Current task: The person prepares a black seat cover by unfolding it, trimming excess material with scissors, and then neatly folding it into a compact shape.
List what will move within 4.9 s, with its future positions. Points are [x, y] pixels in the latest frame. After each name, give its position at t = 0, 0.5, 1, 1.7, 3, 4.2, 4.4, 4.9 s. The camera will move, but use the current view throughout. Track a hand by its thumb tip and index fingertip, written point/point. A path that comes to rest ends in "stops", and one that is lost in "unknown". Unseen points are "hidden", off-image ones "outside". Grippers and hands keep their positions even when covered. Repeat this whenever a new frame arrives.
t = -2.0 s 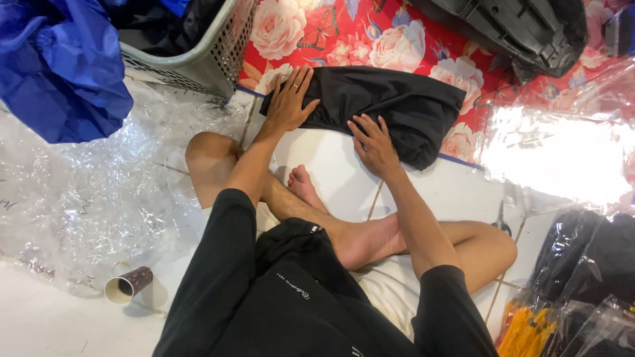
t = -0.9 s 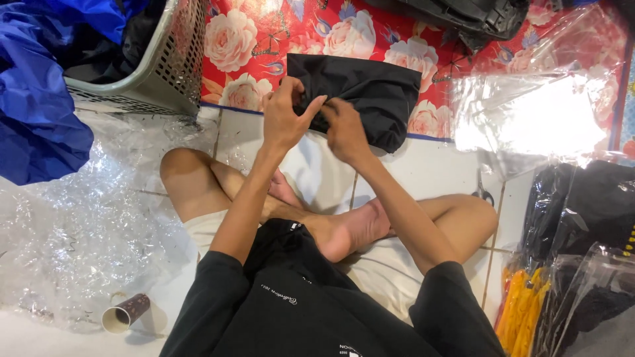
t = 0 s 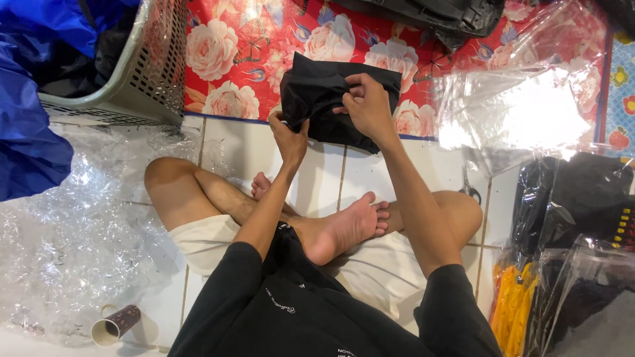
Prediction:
black fabric seat cover: [337, 101] [351, 107] [349, 112] [352, 111] [353, 129] stops
left hand: [306, 121]/[283, 113] [309, 135]/[309, 129] [298, 131]/[303, 126] [354, 164]/[319, 112] [335, 148]/[321, 112] [350, 189]/[334, 167] [351, 195]/[333, 167] [347, 188]/[331, 166]
right hand: [347, 98]/[345, 84] [393, 138]/[385, 135] [364, 163]/[376, 151] [351, 171]/[363, 166] [392, 100]/[388, 100] [332, 150]/[344, 99] stops

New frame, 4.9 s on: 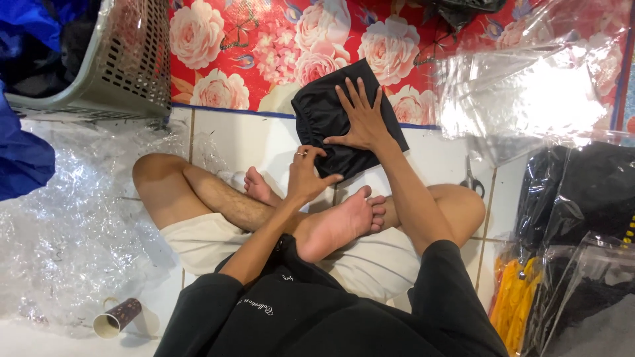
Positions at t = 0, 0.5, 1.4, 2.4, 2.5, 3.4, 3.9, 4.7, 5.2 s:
black fabric seat cover: [347, 119] [346, 122] [335, 120] [336, 121] [336, 120] [336, 132] stops
left hand: [340, 180]/[323, 158] [322, 131]/[302, 124] [306, 119]/[302, 101] [304, 130]/[301, 92] [304, 128]/[302, 108] [294, 123]/[314, 136] [312, 160]/[303, 111] [290, 122]/[281, 121] [292, 117]/[291, 108]
right hand: [324, 141]/[336, 86] [324, 140]/[339, 86] [362, 102]/[400, 76] [360, 118]/[363, 108] [359, 113]/[362, 106] [306, 143]/[314, 109] [301, 150]/[309, 108] [309, 158]/[312, 108] [310, 159]/[314, 108]

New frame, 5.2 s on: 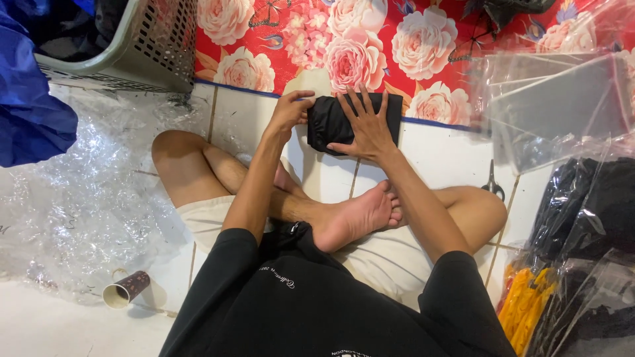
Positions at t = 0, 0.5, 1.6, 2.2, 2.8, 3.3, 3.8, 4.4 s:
black fabric seat cover: [351, 123] [346, 119] [352, 122] [349, 116] [344, 113] [326, 111] [342, 112] [340, 112]
left hand: [312, 102]/[311, 93] [291, 96]/[292, 97] [339, 137]/[338, 99] [330, 154]/[321, 99] [334, 154]/[313, 103] [335, 151]/[308, 103] [317, 139]/[308, 105] [323, 137]/[316, 111]
right hand: [327, 146]/[336, 94] [328, 146]/[337, 94] [329, 152]/[335, 95] [365, 139]/[379, 77] [373, 68]/[380, 77] [336, 85]/[337, 74] [309, 114]/[319, 88] [322, 113]/[325, 88]

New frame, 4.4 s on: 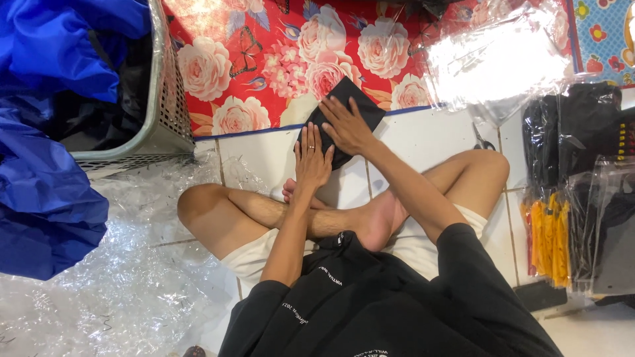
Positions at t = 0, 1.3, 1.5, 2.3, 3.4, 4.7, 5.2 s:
black fabric seat cover: [340, 121] [341, 117] [340, 118] [368, 113] [374, 132] [371, 148] [340, 130]
left hand: [331, 148]/[316, 128] [346, 147]/[315, 124] [349, 144]/[317, 134] [361, 165]/[361, 157] [300, 106]/[306, 110] [332, 145]/[317, 113] [302, 106]/[298, 110]
right hand: [325, 127]/[321, 104] [353, 156]/[356, 158] [354, 148]/[355, 154] [408, 117]/[404, 115] [431, 123]/[423, 122] [417, 153]/[413, 154] [367, 102]/[364, 98]

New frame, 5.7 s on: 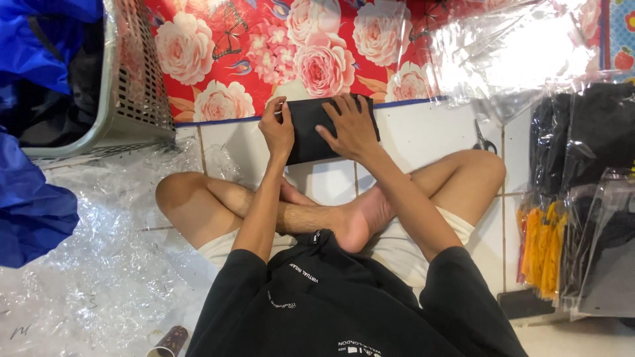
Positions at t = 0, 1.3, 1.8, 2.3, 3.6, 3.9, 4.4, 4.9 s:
clear plastic bag: hidden hidden hidden hidden hidden hidden [332, 130] [301, 17]
left hand: [284, 105]/[285, 99] [312, 173]/[304, 108] [311, 171]/[305, 104] [307, 173]/[302, 105] [323, 166]/[292, 113] [314, 149]/[293, 117] [303, 105]/[283, 86] [298, 85]/[299, 81]
right hand: [317, 126]/[325, 101] [341, 160]/[343, 103] [353, 164]/[344, 100] [352, 169]/[342, 101] [378, 99]/[390, 72] [386, 108]/[391, 87] [355, 185]/[324, 173] [359, 130]/[348, 105]

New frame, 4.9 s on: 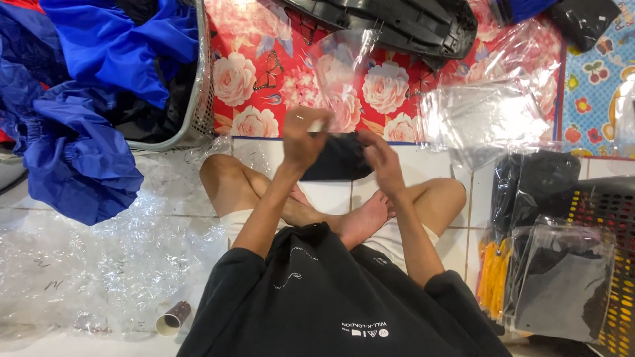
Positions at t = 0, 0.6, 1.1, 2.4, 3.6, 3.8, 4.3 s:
clear plastic bag: [339, 79] [349, 149] [331, 155] [304, 143] [311, 148] [318, 155] [327, 149]
left hand: [331, 117]/[332, 115] [325, 137]/[304, 122] [307, 140]/[300, 128] [271, 120]/[254, 110] [312, 142]/[302, 130] [303, 150]/[307, 143] [313, 136]/[313, 125]
right hand: [366, 150]/[360, 133] [386, 143]/[388, 139] [354, 147]/[356, 144] [346, 139]/[341, 142] [324, 171]/[330, 157] [331, 157]/[335, 151] [348, 151]/[349, 145]

